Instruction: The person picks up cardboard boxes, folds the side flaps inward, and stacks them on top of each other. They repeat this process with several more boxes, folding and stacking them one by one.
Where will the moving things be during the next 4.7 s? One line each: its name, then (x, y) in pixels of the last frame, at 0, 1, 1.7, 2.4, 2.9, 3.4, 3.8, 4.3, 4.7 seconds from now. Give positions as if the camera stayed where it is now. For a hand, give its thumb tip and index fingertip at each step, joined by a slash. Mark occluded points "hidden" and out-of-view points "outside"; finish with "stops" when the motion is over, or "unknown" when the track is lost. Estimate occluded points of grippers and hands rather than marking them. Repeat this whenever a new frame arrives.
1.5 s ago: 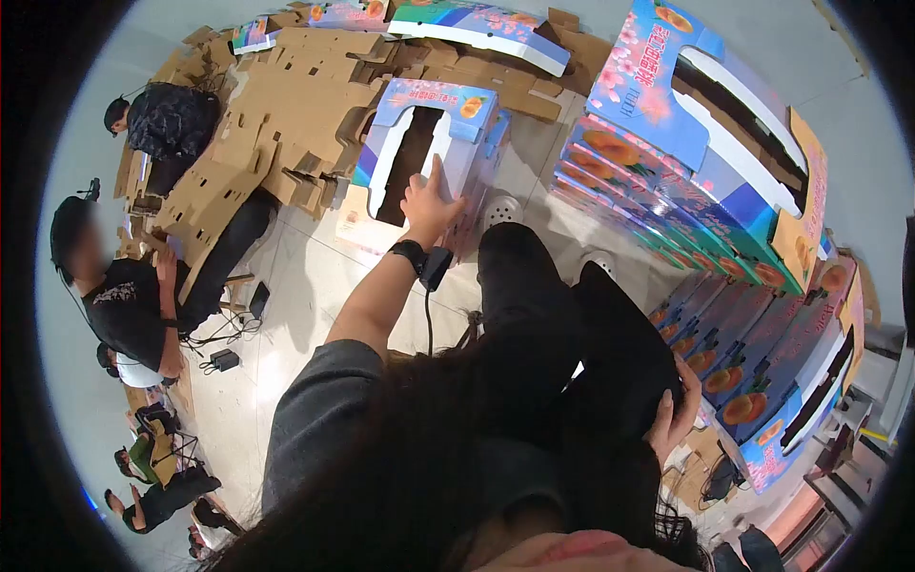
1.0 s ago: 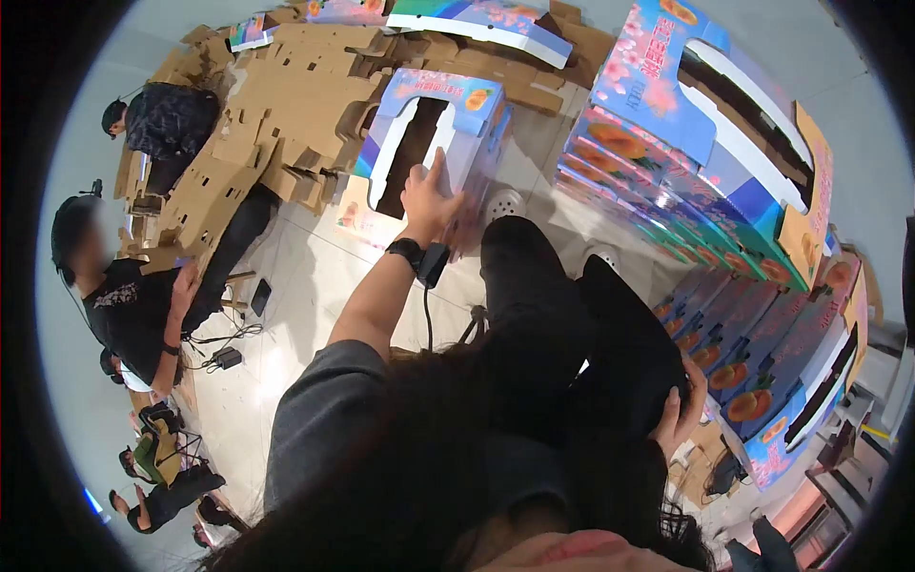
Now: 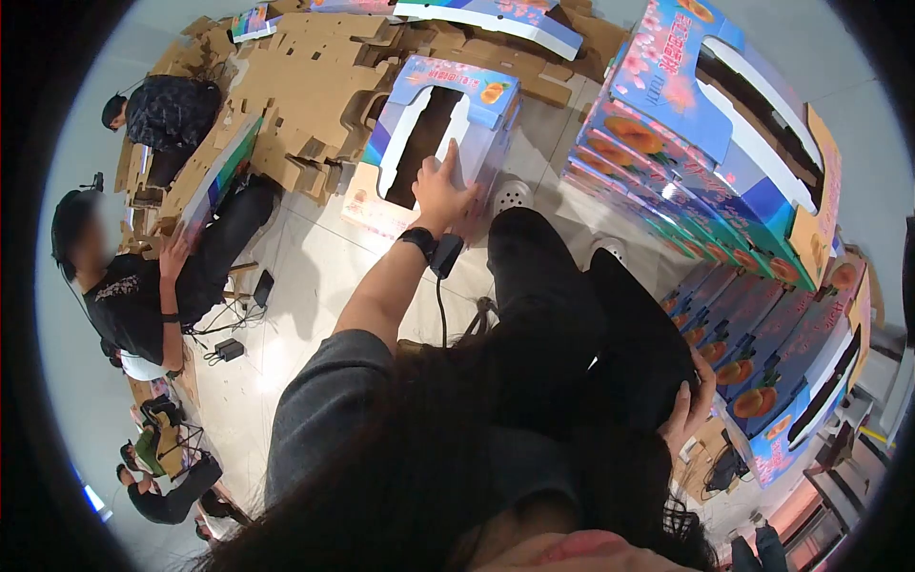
left hand: (476, 188)/(454, 142) (344, 233)/(361, 236) (413, 228)/(437, 226) (425, 240)/(441, 247) (482, 255)/(475, 241) (476, 256)/(470, 249) (471, 249)/(466, 248) stops

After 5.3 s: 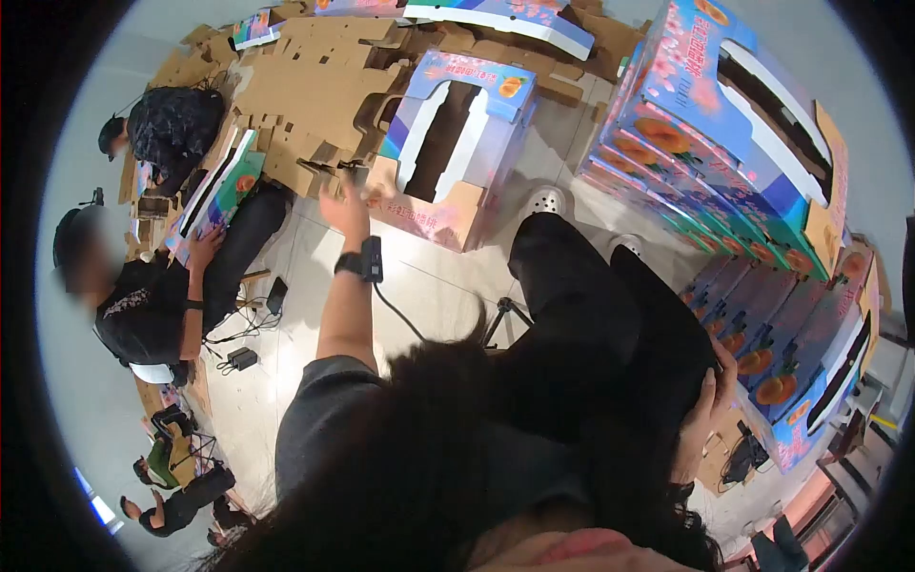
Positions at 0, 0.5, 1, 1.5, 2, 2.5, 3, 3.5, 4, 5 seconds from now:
short stack of blue and peach printed fruit boxes: (450, 144) (452, 147) (466, 155) (472, 154) (466, 159) (466, 159) (466, 159) (472, 150) (486, 116) (488, 119)
left hand: (352, 177)/(330, 181) (427, 171)/(392, 137) (438, 181)/(406, 145) (443, 193)/(405, 148) (459, 281)/(445, 232) (404, 254)/(423, 264) (434, 241)/(445, 240) (441, 234)/(460, 226) (455, 192)/(471, 187) (467, 192)/(473, 195)
right hand: (712, 370)/(714, 345) (714, 365)/(715, 341) (713, 368)/(714, 343) (713, 372)/(721, 347) (698, 423)/(726, 405) (669, 436)/(711, 421) (677, 414)/(715, 390) (676, 400)/(715, 372) stops

